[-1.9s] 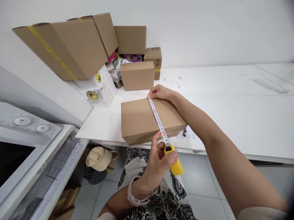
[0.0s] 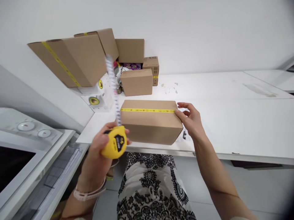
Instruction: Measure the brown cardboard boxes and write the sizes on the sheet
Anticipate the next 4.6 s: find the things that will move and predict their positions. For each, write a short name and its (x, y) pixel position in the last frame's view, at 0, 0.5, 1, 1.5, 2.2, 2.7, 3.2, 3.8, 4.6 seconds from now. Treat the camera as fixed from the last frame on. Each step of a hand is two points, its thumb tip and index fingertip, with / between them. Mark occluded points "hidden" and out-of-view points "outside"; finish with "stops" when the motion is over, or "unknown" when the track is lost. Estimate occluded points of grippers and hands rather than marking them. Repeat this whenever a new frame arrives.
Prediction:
brown cardboard box with yellow tape: (150, 121) (148, 121) (148, 121) (148, 121) (148, 121) (148, 121) (141, 119) (126, 106) (126, 106)
yellow tape measure: (115, 142) (142, 144) (142, 145) (142, 146) (142, 145) (142, 145) (140, 148) (165, 142) (181, 112)
left hand: (112, 133)/(118, 126) (144, 129)/(147, 134) (143, 130)/(147, 133) (142, 131)/(147, 132) (142, 131)/(147, 132) (142, 130)/(147, 133) (142, 142)/(144, 134) (171, 139)/(168, 134) (187, 117)/(179, 100)
right hand: (176, 110)/(177, 105) (161, 101)/(151, 98) (158, 102)/(149, 102) (157, 103)/(149, 102) (157, 103)/(149, 102) (157, 103)/(149, 102) (166, 134)/(176, 135) (193, 117)/(190, 113) (189, 110)/(190, 117)

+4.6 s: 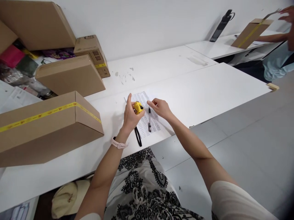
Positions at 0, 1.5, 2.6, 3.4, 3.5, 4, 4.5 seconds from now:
black and white pen: (149, 120) (172, 112) (170, 110) (170, 110) (170, 109) (170, 110) (172, 108)
left hand: (145, 111)/(131, 93) (149, 121)/(156, 122) stops
right hand: (145, 102)/(149, 108) (156, 112)/(161, 113) (157, 116)/(162, 117) (158, 115)/(162, 117) (158, 115)/(162, 117) stops

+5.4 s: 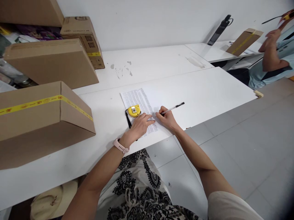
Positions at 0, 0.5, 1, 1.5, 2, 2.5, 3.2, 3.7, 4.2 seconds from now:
yellow tape measure: (134, 111) (134, 111) (134, 111) (134, 111) (134, 111) (134, 111) (132, 110) (132, 115) (70, 175)
black and white pen: (171, 109) (171, 108) (171, 109) (174, 109) (172, 109) (172, 108) (163, 120) (144, 128) (144, 128)
left hand: (146, 121)/(154, 122) (146, 122)/(154, 122) (146, 121)/(154, 122) (146, 122)/(155, 122) (146, 122)/(157, 121) (146, 123)/(156, 122) (143, 115)/(149, 113) (138, 119)/(127, 103) (76, 186)/(60, 159)
right hand: (157, 114)/(161, 116) (157, 114)/(161, 116) (157, 114)/(162, 116) (158, 110)/(162, 111) (157, 113)/(162, 115) (157, 113)/(162, 115) (160, 111)/(156, 110) (159, 110)/(156, 107) (67, 170)/(80, 163)

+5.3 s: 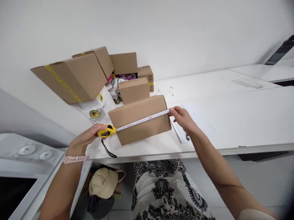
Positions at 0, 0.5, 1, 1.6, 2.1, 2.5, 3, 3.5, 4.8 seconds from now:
brown cardboard box with yellow tape: (140, 120) (146, 114) (149, 120) stops
yellow tape measure: (107, 131) (111, 119) (116, 118) (115, 114) stops
left hand: (109, 128)/(110, 135) (115, 112)/(117, 118) (120, 113)/(120, 117) (119, 109)/(119, 113) (117, 109)/(117, 112) (118, 108)/(118, 111) (118, 109)/(118, 112) (118, 108)/(117, 111) (122, 109)/(119, 113)
right hand: (169, 109)/(171, 114) (168, 98)/(170, 102) (169, 105)/(172, 108) (168, 106)/(168, 105) (167, 107)/(165, 103) (167, 107)/(165, 104) (166, 106)/(166, 104) (167, 106)/(168, 104) (167, 107)/(171, 110)

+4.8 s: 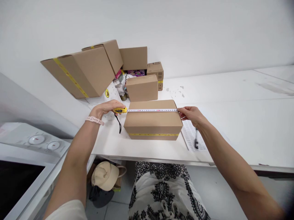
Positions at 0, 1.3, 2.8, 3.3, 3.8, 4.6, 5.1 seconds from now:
brown cardboard box with yellow tape: (153, 120) (153, 120) (153, 120) (153, 120) (157, 122) (159, 112) (160, 111)
yellow tape measure: (120, 110) (163, 157) (151, 155) (133, 148) (119, 140) (150, 135) (152, 126)
left hand: (127, 108)/(124, 112) (162, 142)/(164, 135) (152, 141)/(158, 141) (131, 140)/(134, 135) (116, 130)/(122, 130) (151, 123)/(157, 128) (156, 116)/(161, 120)
right hand: (176, 110)/(180, 113) (157, 102)/(160, 101) (160, 103)/(164, 104) (181, 88)/(177, 91) (183, 142)/(181, 126) (179, 103)/(180, 97) (164, 88)/(162, 94)

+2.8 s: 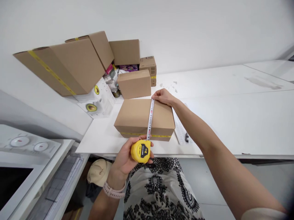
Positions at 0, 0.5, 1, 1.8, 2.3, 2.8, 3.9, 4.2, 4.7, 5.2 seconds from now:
brown cardboard box with yellow tape: (145, 119) (145, 119) (148, 119) (149, 108) (145, 97) stops
yellow tape measure: (141, 151) (122, 146) (109, 138) (138, 132) (143, 122) (144, 128) (172, 144) (164, 134) (156, 116) (153, 119)
black and white pen: (187, 136) (187, 136) (187, 136) (187, 136) (187, 136) (187, 136) (187, 136) (187, 136) (207, 119) (233, 120)
left hand: (141, 138)/(148, 137) (119, 137)/(124, 132) (106, 129)/(112, 127) (140, 120)/(146, 124) (145, 112)/(151, 117) (144, 117)/(151, 118) (175, 153)/(171, 125) (164, 137)/(170, 124) (159, 122)/(161, 118) (194, 127)/(197, 127)
right hand: (151, 99)/(155, 100) (171, 84)/(167, 86) (172, 137)/(171, 121) (170, 99)/(171, 92) (155, 84)/(153, 90) (155, 82)/(152, 93) (179, 142)/(180, 141) (196, 124)/(194, 124) (196, 121)/(197, 123) (205, 126)/(210, 130)

